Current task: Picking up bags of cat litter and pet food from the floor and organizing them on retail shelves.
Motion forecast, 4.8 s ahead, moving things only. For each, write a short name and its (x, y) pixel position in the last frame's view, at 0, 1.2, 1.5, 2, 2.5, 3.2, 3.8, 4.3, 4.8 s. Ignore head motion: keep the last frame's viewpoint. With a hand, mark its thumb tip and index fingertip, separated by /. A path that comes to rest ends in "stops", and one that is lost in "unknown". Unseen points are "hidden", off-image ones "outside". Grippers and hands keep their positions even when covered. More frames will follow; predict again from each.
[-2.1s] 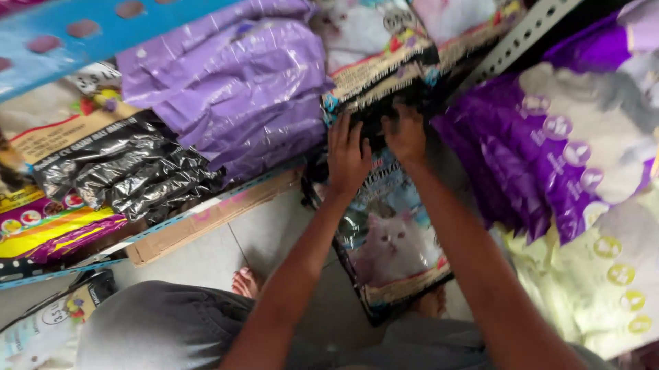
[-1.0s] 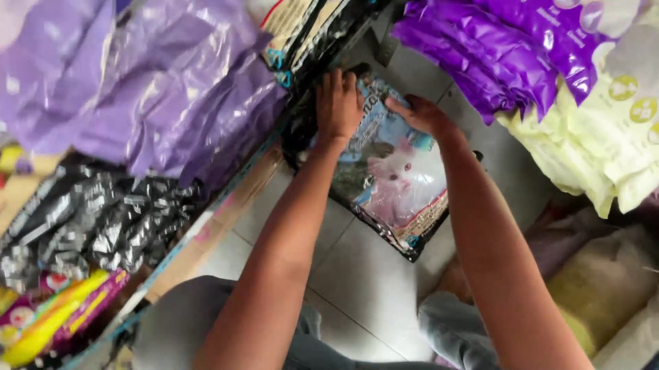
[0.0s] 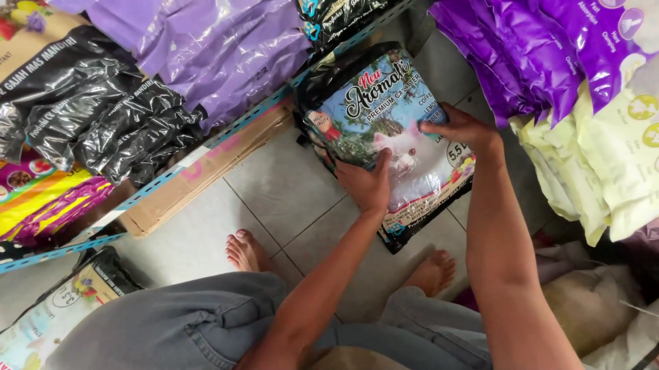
blue and black Aromatic cat litter bag: (393, 144) outside outside outside outside outside outside outside outside
left hand: (387, 148)/(337, 155) outside outside outside outside outside outside outside outside
right hand: (422, 116)/(434, 107) outside outside outside outside outside outside outside outside

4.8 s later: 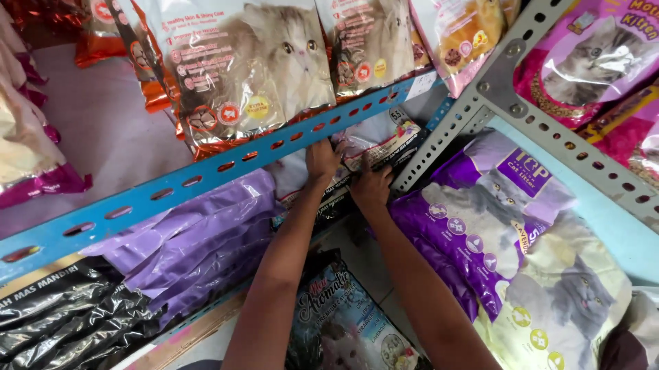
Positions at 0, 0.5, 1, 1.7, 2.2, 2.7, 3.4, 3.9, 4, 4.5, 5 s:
blue and black Aromatic cat litter bag: (376, 142) (383, 141) (388, 144) hidden hidden hidden hidden hidden hidden hidden (391, 137)
blue and black Aromatic cat litter bag: (340, 324) (340, 324) (340, 324) (356, 367) outside outside outside outside outside (389, 306) (335, 208)
left hand: (347, 142)/(325, 130) (348, 134)/(344, 140) (350, 185)/(345, 153) (353, 274)/(352, 262) (355, 319)/(353, 310) (323, 345)/(318, 336) outside outside outside (362, 290)/(361, 278) (315, 210)/(307, 204)
right hand: (354, 176)/(366, 153) (359, 177)/(355, 142) (358, 188)/(361, 150) (357, 270)/(359, 259) (378, 355)/(392, 337) (356, 337)/(368, 324) (359, 364)/(371, 342) (352, 350)/(379, 314) (356, 351)/(383, 313) (384, 283)/(421, 264) (344, 193)/(376, 185)

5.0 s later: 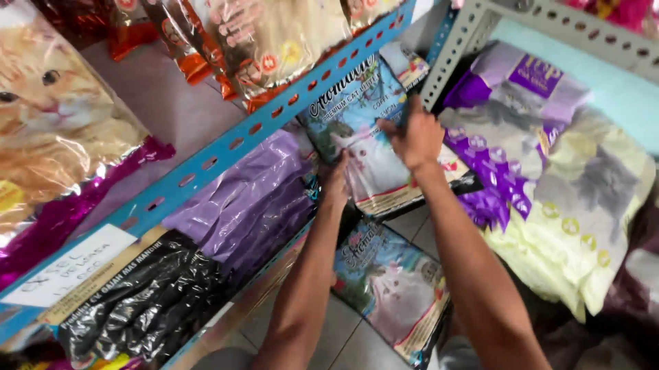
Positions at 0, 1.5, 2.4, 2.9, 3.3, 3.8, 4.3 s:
blue and black Aromatic cat litter bag: (376, 134) (342, 106) (342, 104) (348, 119) (339, 158) stops
blue and black Aromatic cat litter bag: (389, 288) (389, 288) (389, 288) (389, 288) (389, 288) (400, 278) (389, 276)
left hand: (352, 146)/(342, 144) (350, 159)/(347, 129) (339, 139)/(332, 117) (359, 163)/(347, 149) (388, 201)/(374, 188) (384, 263)/(379, 247) (380, 285)/(351, 307)
right hand: (378, 123)/(406, 109) (348, 136)/(362, 116) (341, 131)/(349, 108) (349, 139)/(353, 117) (378, 183)/(383, 161) (390, 247)/(403, 221) (400, 260)/(416, 244)

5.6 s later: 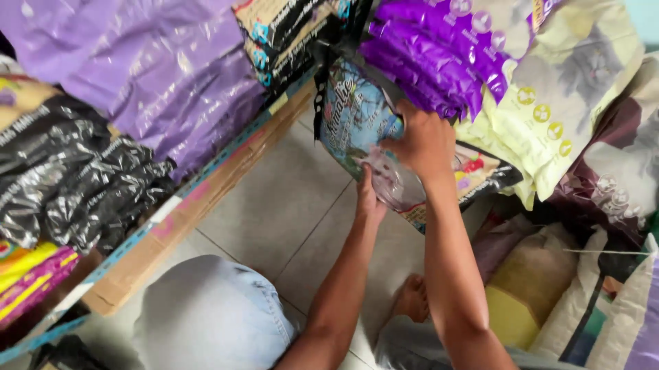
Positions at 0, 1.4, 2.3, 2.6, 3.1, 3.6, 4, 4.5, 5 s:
blue and black Aromatic cat litter bag: (402, 149) outside outside outside outside outside outside outside outside
left hand: (367, 162)/(376, 161) outside outside outside outside outside outside outside outside
right hand: (383, 149)/(398, 120) outside outside outside outside outside outside outside outside

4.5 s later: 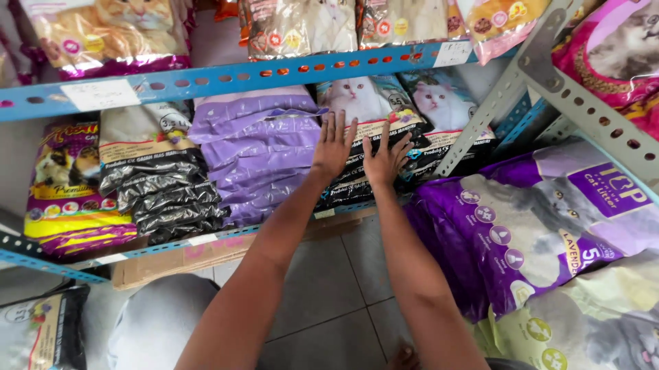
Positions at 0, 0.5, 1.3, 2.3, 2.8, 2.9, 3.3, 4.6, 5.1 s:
Mi Chio cat sand bag: (31, 331) (31, 331) (31, 331) (31, 331) (31, 331) (31, 331) (20, 356) (152, 315) (143, 248)
left hand: (345, 143)/(356, 119) (346, 149)/(354, 124) (345, 152)/(355, 136) outside outside outside outside (147, 358)/(170, 320) (128, 307)/(139, 265)
right hand: (365, 137)/(390, 120) (358, 141)/(382, 124) (360, 151)/(374, 136) (95, 327)/(87, 325) (14, 353)/outside outside outside (45, 361)/(39, 337) (29, 304)/(1, 257)

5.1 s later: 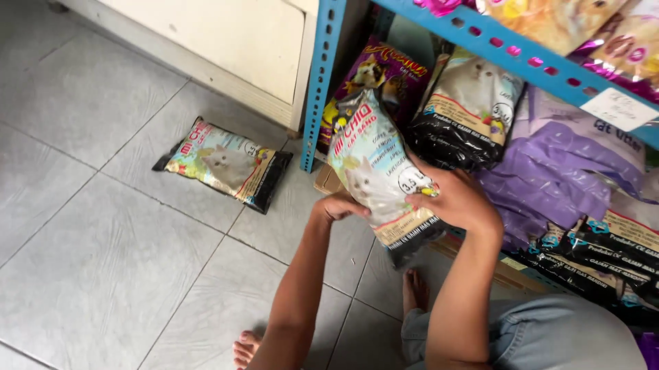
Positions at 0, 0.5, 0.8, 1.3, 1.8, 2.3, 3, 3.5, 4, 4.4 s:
Mi Chio cat sand bag: (381, 175) (391, 90) (394, 80) (391, 79) (388, 65) (392, 68) (389, 96) stops
Mi Chio cat sand bag: (224, 162) (224, 162) (224, 162) (224, 162) (224, 162) (224, 162) (224, 162) (211, 147) (204, 148) (197, 164)
left hand: (371, 216)/(383, 189) (392, 92)/(377, 83) (385, 68)/(370, 76) (367, 94)/(364, 65) (350, 105)/(364, 86) (356, 108)/(371, 85) (275, 166)/(272, 166) (242, 166)/(230, 187) (221, 165)/(220, 188) (203, 173)/(226, 191)
right hand: (407, 196)/(403, 151) (406, 119)/(416, 106) (400, 94)/(422, 95) (371, 141)/(375, 105) (377, 110)/(380, 75) (374, 131)/(374, 85) (304, 164)/(300, 153) (235, 152)/(247, 126) (240, 159)/(244, 153) (244, 181)/(256, 172)

